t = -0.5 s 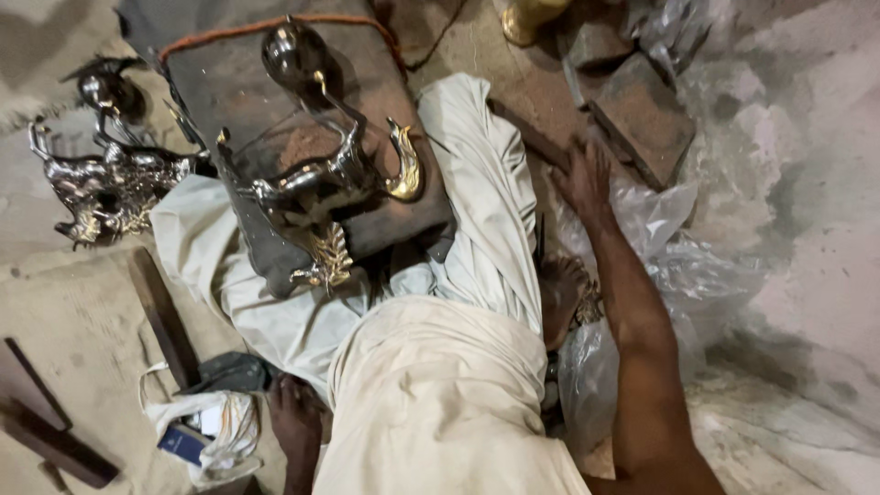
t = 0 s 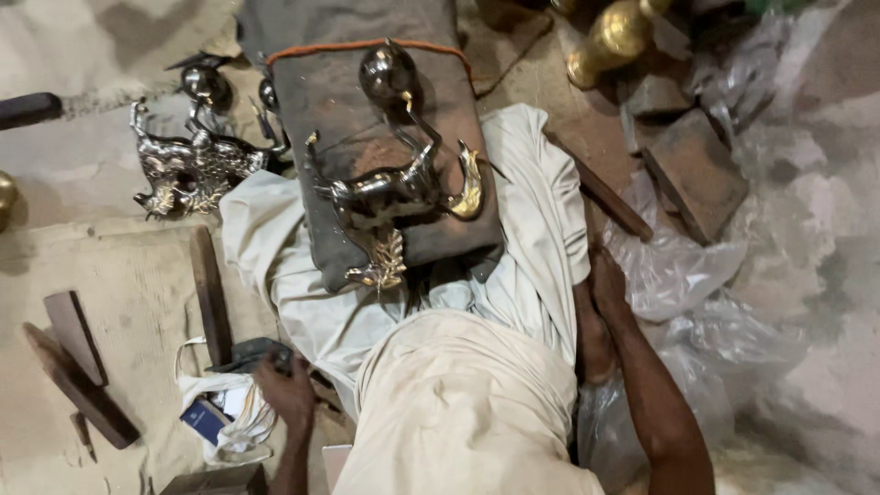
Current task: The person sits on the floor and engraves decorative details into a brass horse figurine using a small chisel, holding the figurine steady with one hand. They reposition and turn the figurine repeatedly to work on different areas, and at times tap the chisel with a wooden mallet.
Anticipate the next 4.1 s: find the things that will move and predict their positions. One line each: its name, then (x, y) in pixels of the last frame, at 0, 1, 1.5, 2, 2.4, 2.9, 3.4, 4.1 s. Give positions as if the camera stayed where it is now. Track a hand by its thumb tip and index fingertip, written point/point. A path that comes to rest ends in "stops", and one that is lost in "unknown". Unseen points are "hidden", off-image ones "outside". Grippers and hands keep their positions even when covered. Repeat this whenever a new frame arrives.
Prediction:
dark metal horse figurine with golden tail and ball base: (388, 190) (408, 183) (419, 185) (421, 171) (423, 184) (435, 187) stops
dark two-pronged metal engraving tool: hidden hidden (513, 144) (518, 171) (499, 194) (479, 201) (479, 198) (469, 185)
left hand: (299, 349)/(273, 346) (428, 211)/(390, 162) (449, 196)/(403, 188) (443, 177)/(409, 168) (446, 215)/(376, 155) (457, 216)/(404, 193) (461, 217)/(409, 194) (462, 214)/(411, 197)
right hand: (588, 238)/(586, 239) outside (496, 157)/(497, 126) (499, 196)/(506, 146) (487, 218)/(478, 175) (481, 217)/(462, 190) (484, 216)/(472, 186) (473, 196)/(457, 177)

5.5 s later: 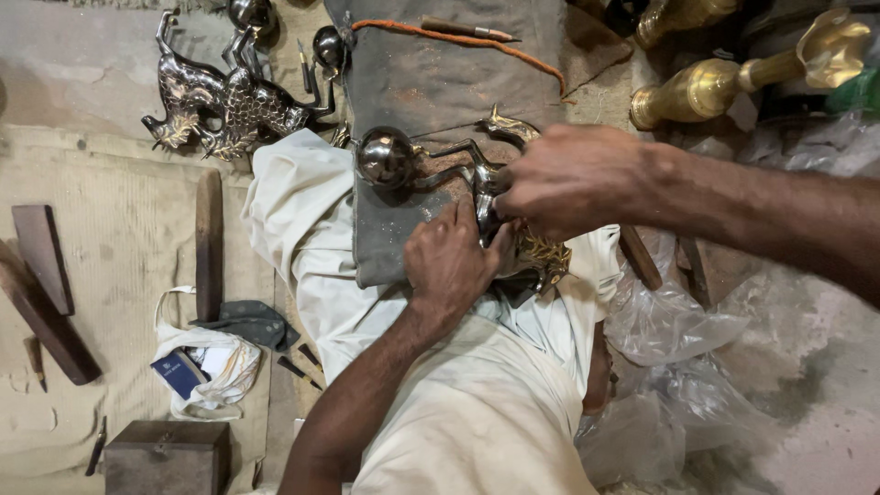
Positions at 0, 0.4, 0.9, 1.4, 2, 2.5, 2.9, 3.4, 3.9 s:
dark two-pronged metal engraving tool: hidden (536, 217) (541, 230) (538, 229) (520, 224) hidden hidden hidden (548, 238)
left hand: (510, 230)/(464, 204) (510, 231)/(464, 199) (509, 273)/(494, 206) (509, 271)/(501, 212) (512, 270)/(504, 208) (476, 273)/(507, 203) (484, 271)/(503, 200) (492, 280)/(520, 214) (485, 285)/(515, 223)
right hand: (554, 199)/(541, 204) (540, 243)/(525, 209) (538, 246)/(534, 215) (537, 239)/(540, 233) (531, 229)/(544, 236) (535, 229)/(521, 201) (534, 232)/(501, 211) (535, 277)/(527, 254) (605, 253)/(537, 244)

